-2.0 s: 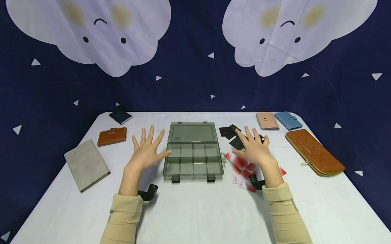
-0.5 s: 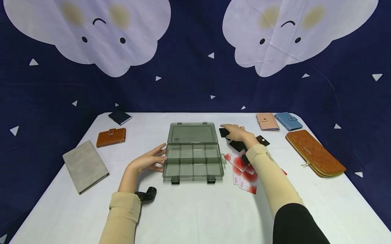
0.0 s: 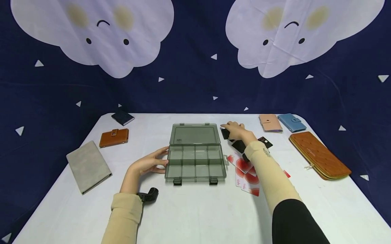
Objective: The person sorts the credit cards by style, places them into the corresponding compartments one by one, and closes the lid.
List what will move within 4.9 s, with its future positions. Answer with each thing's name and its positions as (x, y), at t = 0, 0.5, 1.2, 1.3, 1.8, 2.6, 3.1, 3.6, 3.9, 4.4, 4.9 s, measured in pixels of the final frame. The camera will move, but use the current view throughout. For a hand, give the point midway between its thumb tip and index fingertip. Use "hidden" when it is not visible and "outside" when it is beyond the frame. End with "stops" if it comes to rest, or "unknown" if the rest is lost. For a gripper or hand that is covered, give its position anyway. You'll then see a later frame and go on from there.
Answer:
black credit card: (227, 134) (228, 132) (220, 132) (215, 132) (193, 144) (184, 154) stops
right hand: (225, 132) (226, 129) (215, 124) (212, 124) (197, 136) (190, 150) (188, 152) (196, 146) (220, 130) (235, 133) (236, 133)

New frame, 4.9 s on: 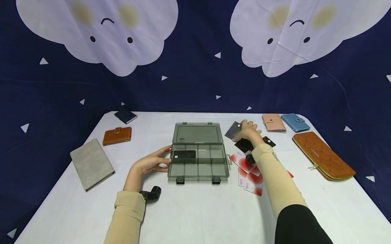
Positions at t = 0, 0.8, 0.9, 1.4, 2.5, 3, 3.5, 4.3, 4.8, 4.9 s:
black credit card: (234, 131) (219, 125) (214, 129) (210, 151) (207, 155) stops
black credit card: (269, 142) (269, 142) (269, 142) (269, 142) (269, 142) (269, 142) (262, 142) (258, 140) (251, 134) (245, 134)
right hand: (239, 133) (224, 123) (218, 125) (208, 145) (210, 151) (238, 139) (261, 142) (261, 138) (252, 132) (246, 133)

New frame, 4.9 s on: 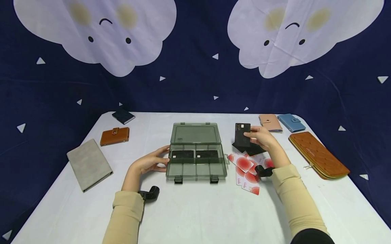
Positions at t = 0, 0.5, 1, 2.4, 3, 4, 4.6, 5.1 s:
black credit card: (243, 134) (221, 136) (192, 153) (182, 170) stops
black credit card: (256, 150) (256, 150) (256, 150) (256, 150) (256, 150) (254, 148) (252, 141) (239, 135)
right hand: (244, 132) (223, 134) (199, 152) (190, 164) (230, 136) (257, 147) (256, 140) (244, 136)

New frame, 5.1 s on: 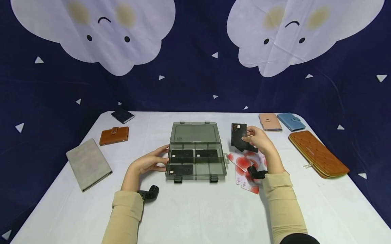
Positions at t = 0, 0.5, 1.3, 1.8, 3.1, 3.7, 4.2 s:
black credit card: (239, 134) (215, 139) (208, 152) stops
right hand: (244, 135) (219, 134) (210, 147) (209, 147) (189, 170) (187, 171) (188, 166)

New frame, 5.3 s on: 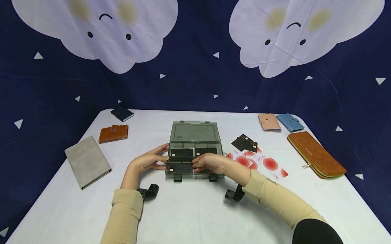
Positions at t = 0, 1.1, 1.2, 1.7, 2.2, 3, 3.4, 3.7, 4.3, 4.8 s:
black credit card: (181, 168) (187, 153) (187, 148) (184, 147) (182, 151) stops
black credit card: (249, 145) (249, 145) (249, 145) (249, 145) (249, 145) (247, 144) (246, 144) (245, 143) (237, 136) (216, 132)
right hand: (195, 165) (195, 149) (196, 145) (193, 142) (192, 149) (227, 136) (241, 141) (241, 142) (235, 130) (220, 127)

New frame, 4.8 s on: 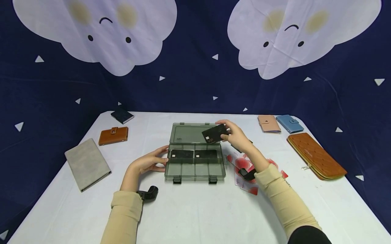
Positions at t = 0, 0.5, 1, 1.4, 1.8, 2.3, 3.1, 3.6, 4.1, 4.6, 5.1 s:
black credit card: (215, 134) (207, 152) stops
black credit card: (240, 144) (240, 144) (240, 144) (240, 144) (240, 144) (241, 144) (233, 132) (204, 135) (186, 150) (182, 152) (182, 154)
right hand: (219, 129) (213, 146) (212, 150) (224, 139) (243, 143) (247, 146) (237, 133) (208, 131) (195, 143) (191, 148) (193, 147)

